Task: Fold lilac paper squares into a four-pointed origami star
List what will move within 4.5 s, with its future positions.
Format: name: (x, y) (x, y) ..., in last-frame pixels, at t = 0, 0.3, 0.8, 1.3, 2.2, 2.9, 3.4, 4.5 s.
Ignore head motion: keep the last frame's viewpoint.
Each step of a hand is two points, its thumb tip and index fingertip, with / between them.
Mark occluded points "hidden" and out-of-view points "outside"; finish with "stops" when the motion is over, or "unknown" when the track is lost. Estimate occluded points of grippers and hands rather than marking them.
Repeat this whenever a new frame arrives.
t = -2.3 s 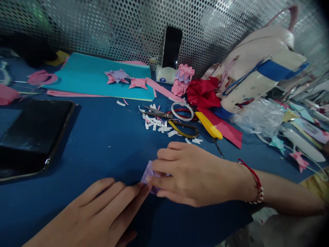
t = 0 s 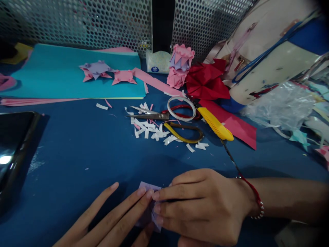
folded lilac paper square: (150, 204) (149, 205) (149, 206) (151, 205) (150, 207) (152, 219) (152, 217) (153, 222)
right hand: outside/(159, 225) outside/(157, 224) outside/(154, 222) (171, 234)/(156, 224) (163, 206)/(160, 185) (145, 207)/(150, 194) (148, 201)/(151, 195) (150, 216)/(158, 201)

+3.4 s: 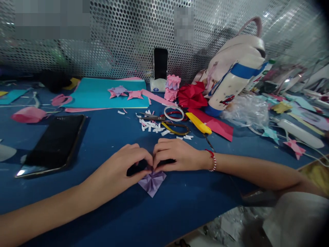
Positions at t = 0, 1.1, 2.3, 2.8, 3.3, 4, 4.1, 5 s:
left hand: (149, 162)/(149, 167) (144, 160)/(146, 168) (144, 158)/(145, 171) (145, 160)/(149, 172) (146, 161)/(156, 166) (154, 163)/(155, 164) (154, 163)/(154, 164) (153, 162)/(152, 161)
right hand: (150, 171)/(152, 171) (151, 172)/(156, 169) (150, 168)/(158, 171) (151, 170)/(158, 172) (153, 168)/(156, 171) (152, 167)/(152, 164) stops

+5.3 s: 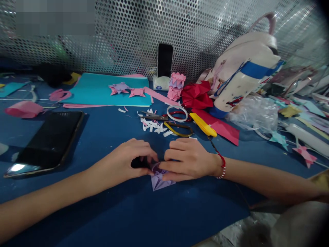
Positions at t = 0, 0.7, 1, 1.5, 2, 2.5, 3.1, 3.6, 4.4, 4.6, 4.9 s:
folded lilac paper square: (160, 177) (159, 178) (158, 178) (158, 181) (160, 180) (162, 180) (161, 181) (167, 182) stops
left hand: (154, 167)/(153, 165) (152, 168)/(151, 167) (153, 168)/(151, 168) (156, 165)/(153, 169) (158, 167)/(153, 165) (161, 164)/(152, 164) (159, 159)/(151, 165) (159, 196)/(163, 185) (155, 199)/(162, 186) (154, 199)/(164, 186) (156, 191)/(162, 182)
right hand: (155, 182)/(160, 167) (157, 195)/(152, 170) (157, 191)/(154, 170) (160, 173)/(157, 169) (158, 173)/(157, 164) (159, 172)/(160, 164) (157, 172)/(159, 164) (161, 170)/(160, 168) (160, 176)/(160, 173) (158, 178)/(160, 173) (155, 175)/(160, 171)

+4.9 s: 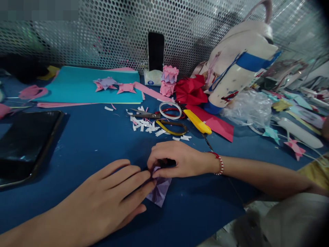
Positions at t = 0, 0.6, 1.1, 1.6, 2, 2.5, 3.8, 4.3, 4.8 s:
left hand: (146, 199)/(154, 185) (143, 197)/(147, 189) (145, 202)/(150, 189) (147, 200)/(154, 185) (146, 201)/(155, 186) (150, 207)/(155, 186) (149, 206)/(156, 185) (152, 201)/(155, 184) (151, 199)/(147, 191)
right hand: (147, 179)/(152, 175) (146, 176)/(150, 172) (150, 172)/(148, 171) (151, 183)/(152, 171) (153, 175)/(151, 172) (151, 174)/(149, 172) (155, 175)/(150, 171) (155, 175)/(162, 174) (149, 180)/(165, 174)

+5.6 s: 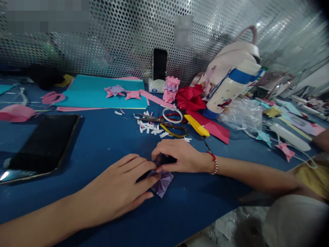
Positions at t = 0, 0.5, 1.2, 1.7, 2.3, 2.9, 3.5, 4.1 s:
left hand: (153, 183)/(158, 181) (149, 183)/(156, 181) (150, 178)/(160, 180) (156, 159)/(156, 165) (158, 160)/(158, 165) (159, 162)/(157, 166) (162, 162)/(155, 166) (158, 161)/(159, 166)
right hand: (151, 173)/(153, 164) (153, 170)/(155, 164) (155, 176)/(155, 169) (151, 174)/(158, 167) (149, 175)/(161, 165) (152, 169)/(165, 164) (154, 170)/(159, 165) (155, 172)/(163, 165)

